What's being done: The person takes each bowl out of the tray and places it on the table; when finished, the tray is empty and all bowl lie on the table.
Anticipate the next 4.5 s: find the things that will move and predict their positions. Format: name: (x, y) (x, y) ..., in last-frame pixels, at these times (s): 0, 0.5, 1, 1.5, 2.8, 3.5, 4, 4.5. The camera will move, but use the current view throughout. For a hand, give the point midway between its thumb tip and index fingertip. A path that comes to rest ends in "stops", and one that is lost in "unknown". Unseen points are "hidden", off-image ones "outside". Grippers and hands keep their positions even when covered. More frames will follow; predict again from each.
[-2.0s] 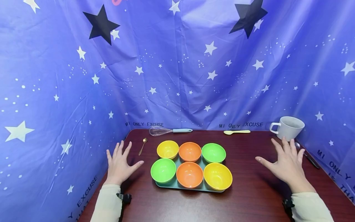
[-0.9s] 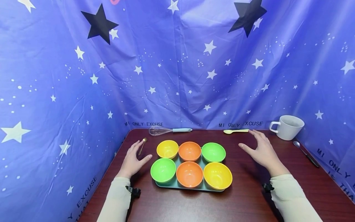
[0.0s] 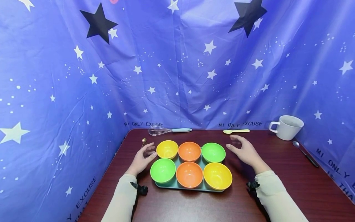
green plastic bowl: (213, 154) (213, 154) (213, 154) (213, 153) (216, 149) (228, 147) (231, 150) (231, 151)
right hand: (232, 141) (227, 145) (225, 147) (224, 149) (228, 146) (241, 144) (243, 148) (243, 149)

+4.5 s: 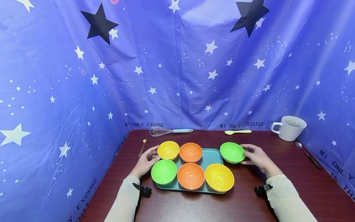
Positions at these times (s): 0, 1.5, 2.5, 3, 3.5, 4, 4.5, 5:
right hand: (245, 150) (223, 131) (200, 140) (199, 142) (198, 145) (199, 147) (199, 147) (201, 141)

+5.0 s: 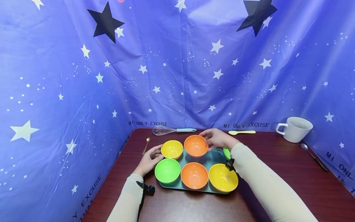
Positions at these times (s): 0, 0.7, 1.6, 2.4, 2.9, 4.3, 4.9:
orange plastic bowl: (196, 146) (204, 142) (230, 142) (247, 140) (257, 141) (263, 153) (264, 156)
right hand: (205, 141) (215, 136) (242, 138) (258, 137) (269, 138) (274, 152) (276, 155)

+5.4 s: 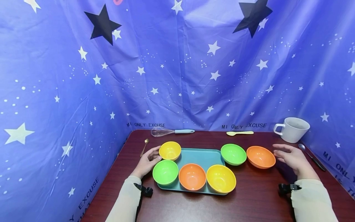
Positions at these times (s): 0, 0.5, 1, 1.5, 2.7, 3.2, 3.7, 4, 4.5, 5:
left hand: (163, 153) (161, 153) (157, 155) (157, 165) (160, 172) stops
right hand: (277, 150) (268, 139) (245, 132) (225, 129) (195, 133) (185, 139) (180, 142) (180, 143) (179, 145) (180, 147)

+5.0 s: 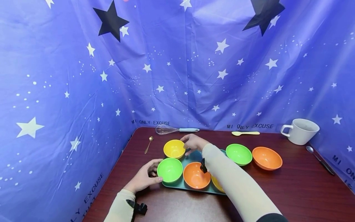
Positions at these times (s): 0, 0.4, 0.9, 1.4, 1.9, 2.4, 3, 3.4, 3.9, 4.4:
yellow plastic bowl: (175, 149) (176, 148) (177, 140) (190, 134) (213, 137) (238, 141) (266, 149) (282, 150) (297, 154) (301, 160)
right hand: (184, 145) (186, 144) (187, 136) (201, 130) (224, 134) (251, 138) (279, 149) (296, 152) (312, 160) (318, 163)

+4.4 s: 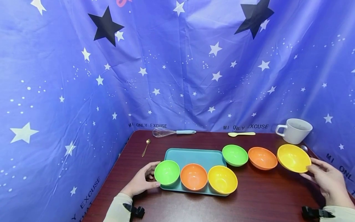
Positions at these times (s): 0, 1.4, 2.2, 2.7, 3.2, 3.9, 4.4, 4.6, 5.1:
right hand: (311, 162) (314, 164) (314, 166) (317, 157) (287, 149) (244, 160) (231, 170) (228, 174) (227, 179)

